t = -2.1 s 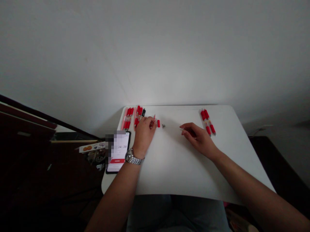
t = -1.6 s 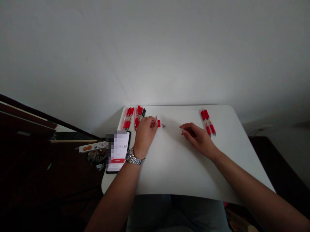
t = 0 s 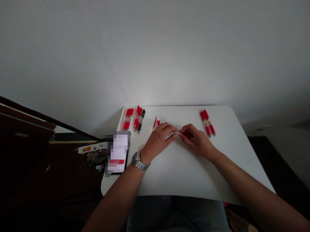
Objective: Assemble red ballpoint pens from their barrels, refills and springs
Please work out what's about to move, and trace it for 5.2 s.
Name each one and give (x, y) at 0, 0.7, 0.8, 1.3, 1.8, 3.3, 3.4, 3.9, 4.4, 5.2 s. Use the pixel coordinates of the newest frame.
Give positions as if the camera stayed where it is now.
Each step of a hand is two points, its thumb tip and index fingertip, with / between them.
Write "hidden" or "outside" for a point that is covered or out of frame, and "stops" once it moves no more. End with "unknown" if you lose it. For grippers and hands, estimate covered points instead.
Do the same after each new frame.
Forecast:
clear pen barrel with red grip: (184, 134) (182, 128) stops
left hand: (178, 135)/(179, 133) (170, 128)/(171, 127) (170, 129)/(171, 128) (172, 130)/(172, 127) (169, 132)/(170, 128) (170, 132)/(171, 130) (170, 132)/(171, 130) (170, 132)/(170, 130) (168, 131)/(168, 129) (171, 132)/(169, 131)
right hand: (181, 137)/(182, 133) (184, 130)/(184, 128) (184, 130)/(183, 128) (185, 129)/(184, 127) (185, 130)/(182, 129) (186, 130)/(183, 126) stops

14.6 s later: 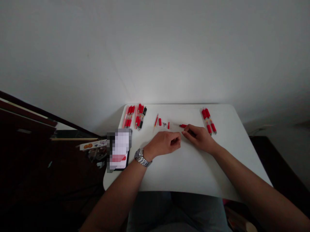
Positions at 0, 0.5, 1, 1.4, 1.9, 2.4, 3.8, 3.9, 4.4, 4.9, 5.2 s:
small white pen click insert: hidden hidden hidden (177, 133) (170, 123) (174, 125) (179, 126) stops
left hand: (177, 143)/(177, 144) (177, 140)/(177, 142) (178, 138)/(178, 140) (177, 134)/(176, 136) (171, 125)/(172, 123) (174, 127)/(174, 126) (171, 129)/(171, 122) (171, 129)/(171, 123) (172, 129)/(171, 124) (170, 125)/(171, 120) (169, 125)/(170, 121)
right hand: (183, 133)/(186, 137) (183, 133)/(186, 136) (187, 126)/(188, 125) (185, 127)/(184, 123) (186, 127)/(185, 125) stops

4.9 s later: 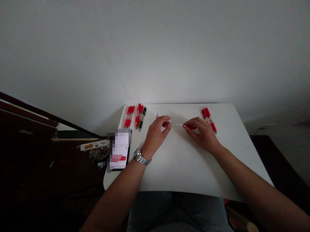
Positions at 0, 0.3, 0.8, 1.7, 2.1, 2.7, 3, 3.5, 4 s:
left hand: (169, 125)/(171, 119) (169, 124)/(170, 121) (171, 126)/(173, 124) (175, 128)/(175, 127) (174, 127)/(175, 125) (174, 127)/(175, 125) (173, 127)/(175, 125) (172, 126)/(174, 124) (175, 129)/(180, 123)

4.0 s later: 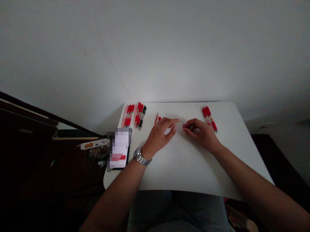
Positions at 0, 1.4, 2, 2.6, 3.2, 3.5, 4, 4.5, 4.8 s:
thin red pen plunger: hidden (169, 125) (169, 124) (170, 125) (171, 126) (171, 125) (171, 119) (173, 120) (173, 121)
left hand: (176, 128)/(181, 122) (169, 126)/(169, 123) (170, 127)/(169, 124) (170, 126)/(169, 125) (169, 126)/(169, 125) (169, 126)/(169, 125) (169, 122)/(169, 121) (170, 121)/(171, 119) (171, 121)/(171, 118)

